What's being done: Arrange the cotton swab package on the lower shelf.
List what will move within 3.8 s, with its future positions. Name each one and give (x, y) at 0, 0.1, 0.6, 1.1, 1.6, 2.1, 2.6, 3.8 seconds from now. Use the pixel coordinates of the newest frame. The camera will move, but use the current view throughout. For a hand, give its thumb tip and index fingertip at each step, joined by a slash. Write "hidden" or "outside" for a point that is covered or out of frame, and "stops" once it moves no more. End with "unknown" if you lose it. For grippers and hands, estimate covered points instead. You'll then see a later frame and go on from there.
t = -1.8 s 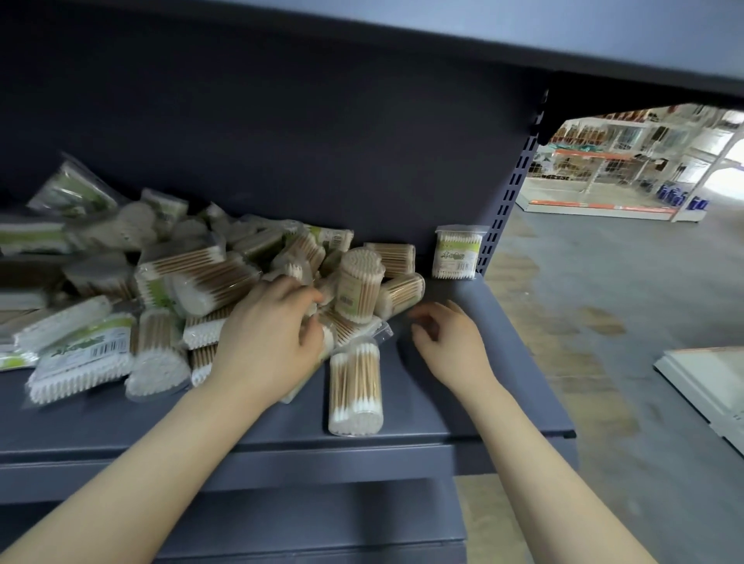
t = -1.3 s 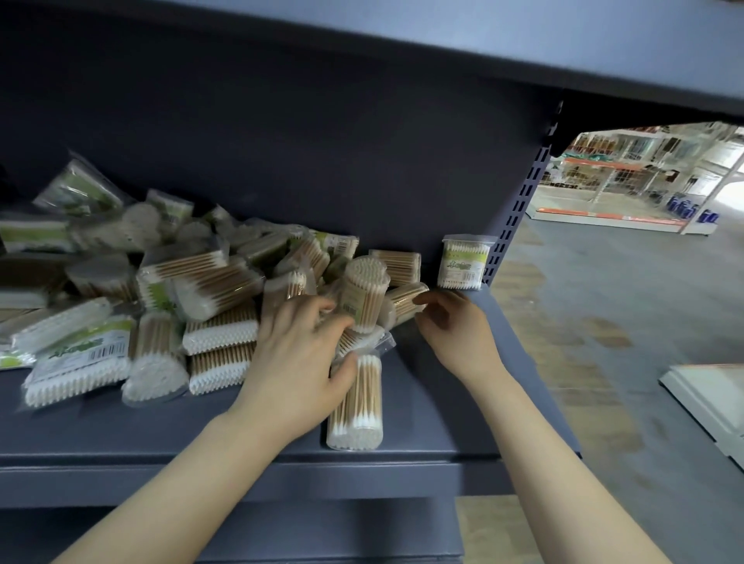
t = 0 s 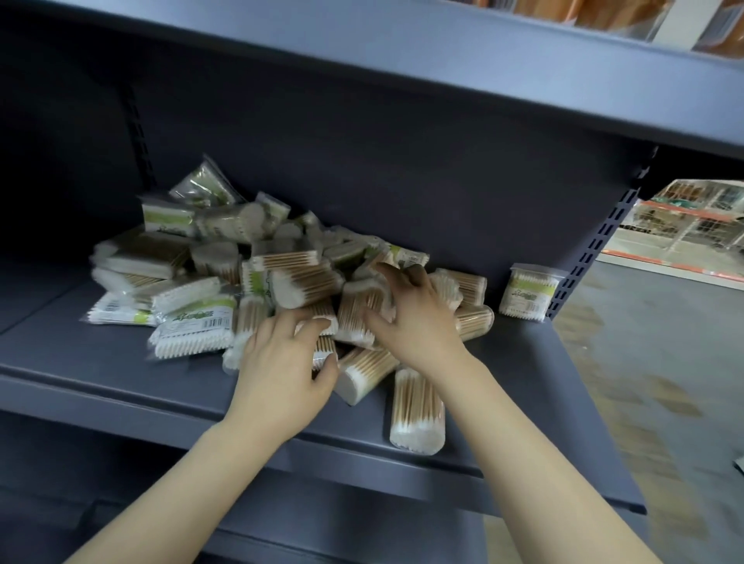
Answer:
flat cotton swab packet with green label: (360, 312) (359, 312) (370, 308) (434, 326) (542, 381) (573, 389) (571, 351) (554, 349)
left hand: (332, 354)/(320, 334) (331, 358)/(322, 337) (333, 364)/(331, 338) (386, 340)/(381, 316) (470, 361)/(483, 328) (530, 379)/(543, 349) (517, 336)/(530, 314) (513, 319)/(519, 296)
right hand: (362, 303)/(375, 257) (358, 312)/(374, 260) (384, 299)/(397, 278) (458, 307)/(470, 294) (572, 358)/(562, 351) (586, 377)/(573, 373) (566, 381)/(565, 361) (560, 365)/(550, 352)

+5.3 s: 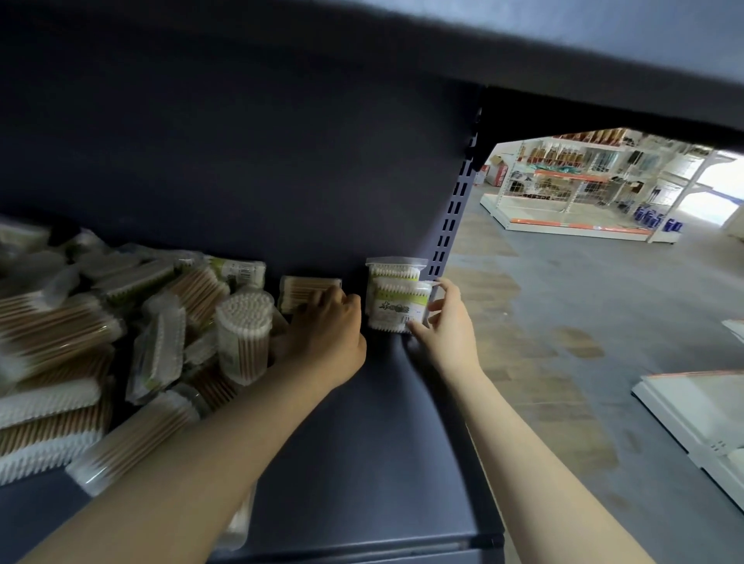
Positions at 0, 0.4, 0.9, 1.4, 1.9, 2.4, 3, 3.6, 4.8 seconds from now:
flat cotton swab packet with green label: (157, 352) (157, 352) (157, 352) (157, 352) (157, 352) (157, 352) (157, 352) (138, 347) (153, 352)
left hand: (357, 322)/(354, 295) (369, 316)/(360, 274) (375, 319)/(367, 299) (366, 318)/(356, 299) (363, 320)/(360, 306) (329, 332)/(331, 320) (98, 406)/(102, 385) (10, 424)/(29, 408) (77, 404)/(98, 377)
right hand: (407, 319)/(432, 278) (402, 315)/(421, 269) (408, 313)/(409, 290) (407, 315)/(412, 296) (425, 327)/(423, 320) (390, 349)/(382, 349) (275, 370)/(260, 361) (118, 350)/(154, 302) (154, 325)/(146, 284)

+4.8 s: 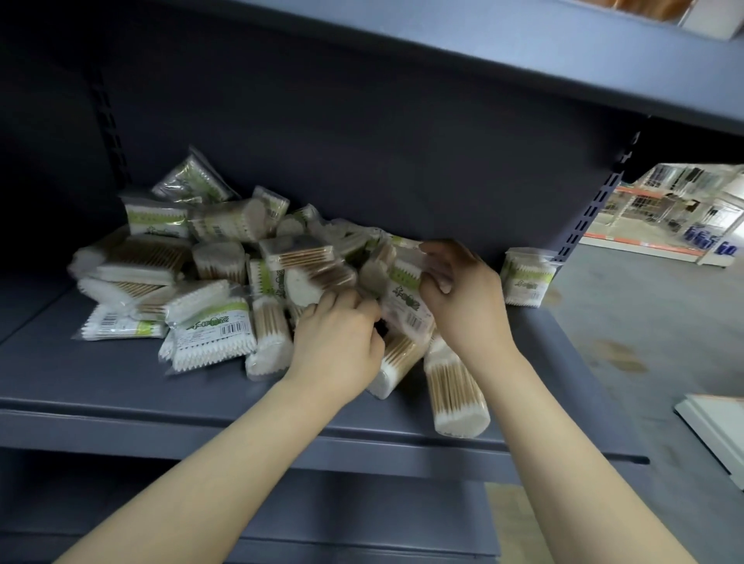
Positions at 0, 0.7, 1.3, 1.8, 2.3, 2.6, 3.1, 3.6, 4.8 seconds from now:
flat cotton swab packet with green label: (408, 297) (508, 332) (567, 340) (564, 334) (556, 329) (550, 331) (546, 329) (536, 314) (522, 295)
left hand: (370, 324)/(371, 310) (475, 335)/(463, 321) (546, 353)/(522, 338) (548, 348)/(529, 343) (545, 352)/(532, 347) (533, 351)/(525, 341) (529, 346)/(525, 324) (529, 319)/(524, 273) (507, 317)/(498, 282)
right hand: (431, 275)/(421, 248) (543, 309)/(529, 280) (599, 312)/(598, 287) (609, 330)/(573, 290) (594, 314)/(585, 292) (595, 315)/(584, 296) (587, 319)/(576, 300) (573, 314)/(558, 295) (550, 312)/(545, 267)

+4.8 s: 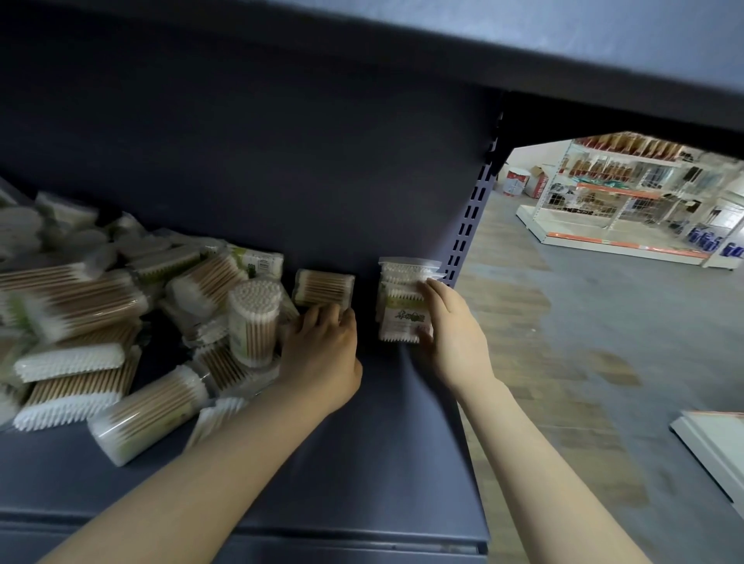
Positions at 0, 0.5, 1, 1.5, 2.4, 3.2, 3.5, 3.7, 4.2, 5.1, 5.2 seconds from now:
flat cotton swab packet with green label: (41, 280) (41, 280) (41, 280) (41, 280) (39, 271) (61, 265) (76, 282) (111, 299) (237, 343) (387, 362) (391, 367)
left hand: (355, 344)/(353, 300) (345, 383)/(346, 350) (302, 365)/(313, 359) (185, 382)/(207, 366) outside/(12, 358) outside/(15, 324) (18, 347)/(51, 323) (56, 355)/(84, 315) (174, 375)/(189, 336) (338, 368)/(350, 330) (342, 371)/(356, 336)
right hand: (430, 335)/(423, 280) (426, 335)/(416, 282) (399, 353)/(383, 323) (321, 366)/(306, 343) (75, 293)/(82, 247) (82, 279)/(83, 256) (87, 300)/(114, 279) (138, 322)/(142, 288) (276, 366)/(273, 322) (434, 387)/(417, 360) (442, 383)/(423, 359)

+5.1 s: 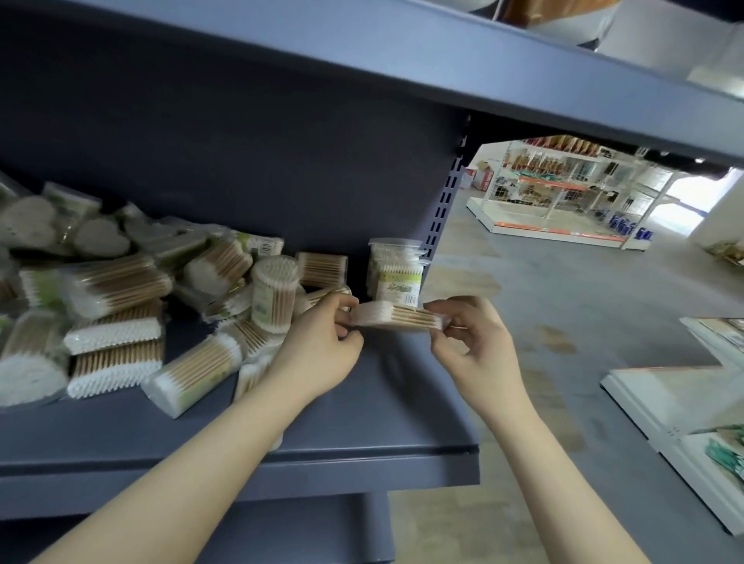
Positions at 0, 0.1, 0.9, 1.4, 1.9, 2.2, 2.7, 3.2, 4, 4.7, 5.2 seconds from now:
flat cotton swab packet with green label: (395, 316) (398, 321) (409, 335) (413, 334) (409, 335) (410, 333) (406, 304) (401, 297) stops
left hand: (354, 326)/(359, 295) (356, 328)/(364, 300) (377, 341)/(381, 316) (391, 356)/(403, 334) (391, 355)/(397, 339) (385, 343)/(379, 319) (368, 322)/(362, 296) (364, 315)/(357, 290) (362, 315)/(358, 289) (335, 318)/(340, 300) (221, 337)/(224, 323)
right hand: (434, 330)/(422, 309) (438, 329)/(426, 309) (445, 336)/(439, 318) (449, 318)/(443, 293) (440, 313)/(431, 294) (436, 319)/(428, 301) (431, 299)/(420, 286) (420, 305)/(416, 276) (418, 298)/(419, 260) (400, 316)/(383, 302) (330, 312)/(316, 299)

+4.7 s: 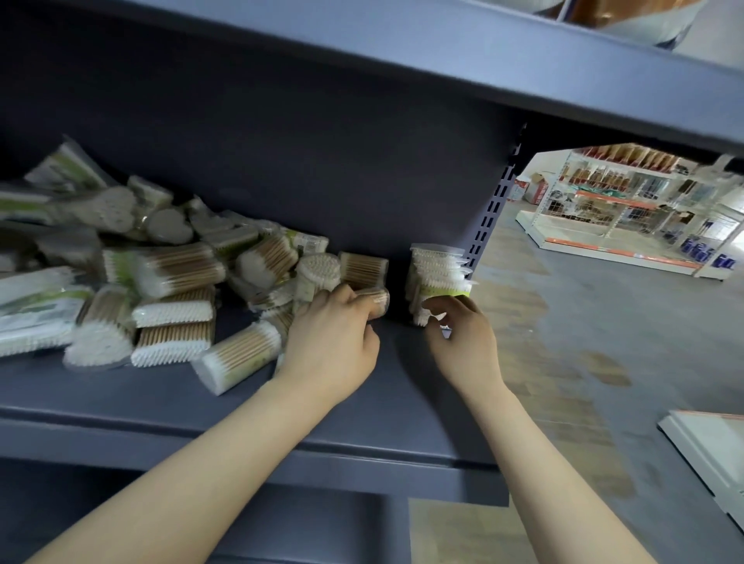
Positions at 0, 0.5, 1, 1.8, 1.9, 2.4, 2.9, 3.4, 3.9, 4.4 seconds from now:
flat cotton swab packet with green label: (271, 298) (271, 298) (271, 298) (287, 283) (292, 282) (298, 276) (267, 269) (243, 276) (285, 328) (382, 336)
left hand: (371, 316)/(377, 299) (262, 324)/(266, 311) (189, 328)/(198, 310) (272, 286)/(271, 275) (283, 290)/(276, 279) (287, 276)/(279, 273) (229, 235)/(229, 246) (189, 230)/(198, 234) (240, 277)/(248, 280) (335, 291)/(342, 302)
right hand: (436, 322)/(420, 307) (366, 310)/(354, 297) (282, 293)/(273, 280) (313, 284)/(326, 254) (315, 285)/(326, 254) (305, 285)/(320, 251) (310, 290)/(319, 257) (305, 298)/(327, 250) (373, 324)/(362, 310) (427, 355)/(412, 350)

